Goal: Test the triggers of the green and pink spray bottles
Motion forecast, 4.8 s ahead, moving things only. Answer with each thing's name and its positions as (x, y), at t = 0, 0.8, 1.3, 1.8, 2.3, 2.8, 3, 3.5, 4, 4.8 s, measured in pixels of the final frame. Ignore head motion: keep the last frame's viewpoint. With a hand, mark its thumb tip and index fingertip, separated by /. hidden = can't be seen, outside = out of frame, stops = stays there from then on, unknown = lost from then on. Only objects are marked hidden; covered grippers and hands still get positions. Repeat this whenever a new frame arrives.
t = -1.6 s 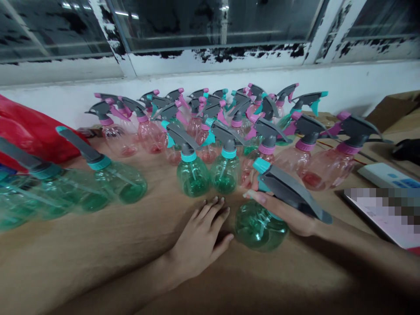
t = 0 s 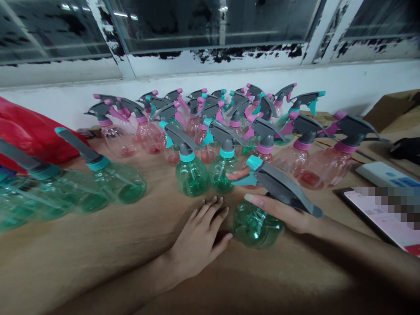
green spray bottle: (260, 210) (261, 213) (261, 213) (260, 213) (261, 212) (261, 213) (262, 214) (264, 217) (272, 226) (142, 225)
left hand: (229, 236)/(228, 210) (228, 236)/(228, 210) (228, 235)/(229, 211) (229, 234)/(229, 211) (229, 235)/(229, 211) (228, 234)/(229, 211) (229, 233)/(230, 211) (230, 236)/(232, 217) (247, 258)/(236, 215) (155, 254)/(136, 215)
right hand: (246, 200)/(238, 181) (246, 196)/(247, 198) (245, 201)/(237, 184) (247, 203)/(237, 183) (247, 203)/(239, 184) (248, 203)/(241, 186) (249, 203)/(241, 186) (249, 197)/(252, 196) (256, 215)/(246, 194) (108, 251)/(119, 214)

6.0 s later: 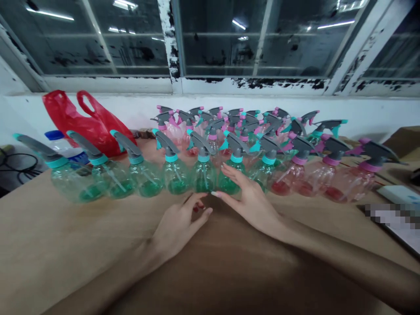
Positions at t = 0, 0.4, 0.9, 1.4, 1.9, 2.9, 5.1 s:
green spray bottle: (232, 168) (233, 167) (236, 182) (313, 220) (333, 209) (315, 200) (321, 203)
left hand: (209, 209)/(208, 198) (243, 180)/(220, 161) (245, 194)/(220, 179) (322, 249)/(280, 215) (290, 238)/(273, 209) (279, 239)/(273, 211) (278, 239)/(273, 211)
right hand: (218, 194)/(222, 165) (286, 231)/(279, 220) (294, 215)/(288, 203) (315, 209)/(312, 192) (323, 187)/(327, 189) (308, 184)/(292, 173) (317, 188)/(296, 173)

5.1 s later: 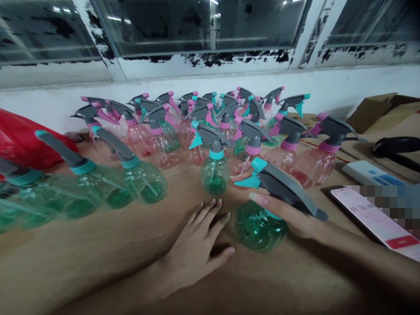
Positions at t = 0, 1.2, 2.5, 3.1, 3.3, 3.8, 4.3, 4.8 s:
right hand: (251, 200)/(235, 177) (249, 201)/(234, 181) (251, 200)/(234, 185) (252, 204)/(236, 185) (251, 204)/(236, 185) (251, 203)/(237, 185) (250, 201)/(240, 196) (253, 206)/(239, 188)

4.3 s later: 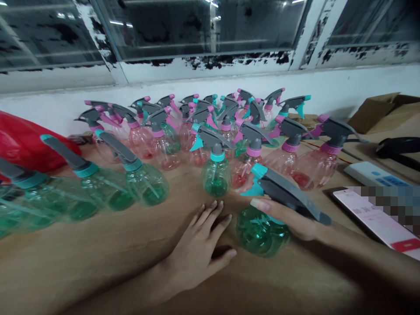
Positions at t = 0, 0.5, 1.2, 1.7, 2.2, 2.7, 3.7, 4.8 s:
green spray bottle: (264, 219) (266, 219) (266, 219) (266, 220) (267, 219) (267, 219) (269, 222) (179, 181)
left hand: (233, 253)/(231, 218) (233, 253)/(230, 218) (233, 253)/(231, 219) (233, 254)/(231, 218) (232, 252)/(230, 218) (232, 252)/(230, 218) (231, 249)/(228, 217) (162, 258)/(169, 237)
right hand: (251, 203)/(242, 197) (255, 208)/(240, 189) stops

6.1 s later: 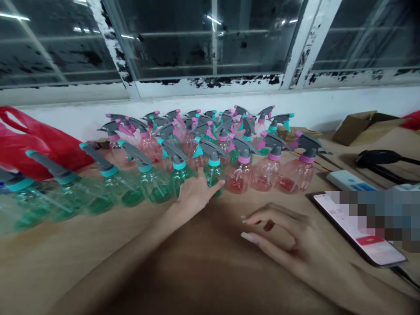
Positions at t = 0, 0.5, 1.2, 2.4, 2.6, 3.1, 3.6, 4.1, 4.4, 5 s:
green spray bottle: (214, 172) (230, 196) (254, 210) (239, 204) stops
left hand: (222, 181)/(202, 170) (238, 210)/(216, 199) (242, 249)/(229, 208) (228, 250)/(223, 213) stops
right hand: (251, 235)/(248, 229) (248, 210)/(250, 182) (240, 197)/(238, 186) (227, 193)/(227, 192) (228, 197)/(223, 187) stops

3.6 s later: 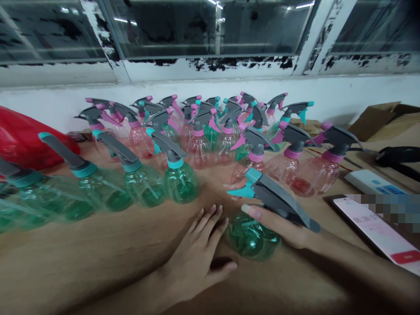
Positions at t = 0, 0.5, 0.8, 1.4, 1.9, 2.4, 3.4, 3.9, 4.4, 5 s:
right hand: (243, 211)/(233, 191) (242, 212)/(231, 191) (243, 211)/(232, 192) (243, 211)/(233, 193) (243, 211)/(234, 192) (247, 204)/(246, 207) (244, 209)/(232, 189) stops

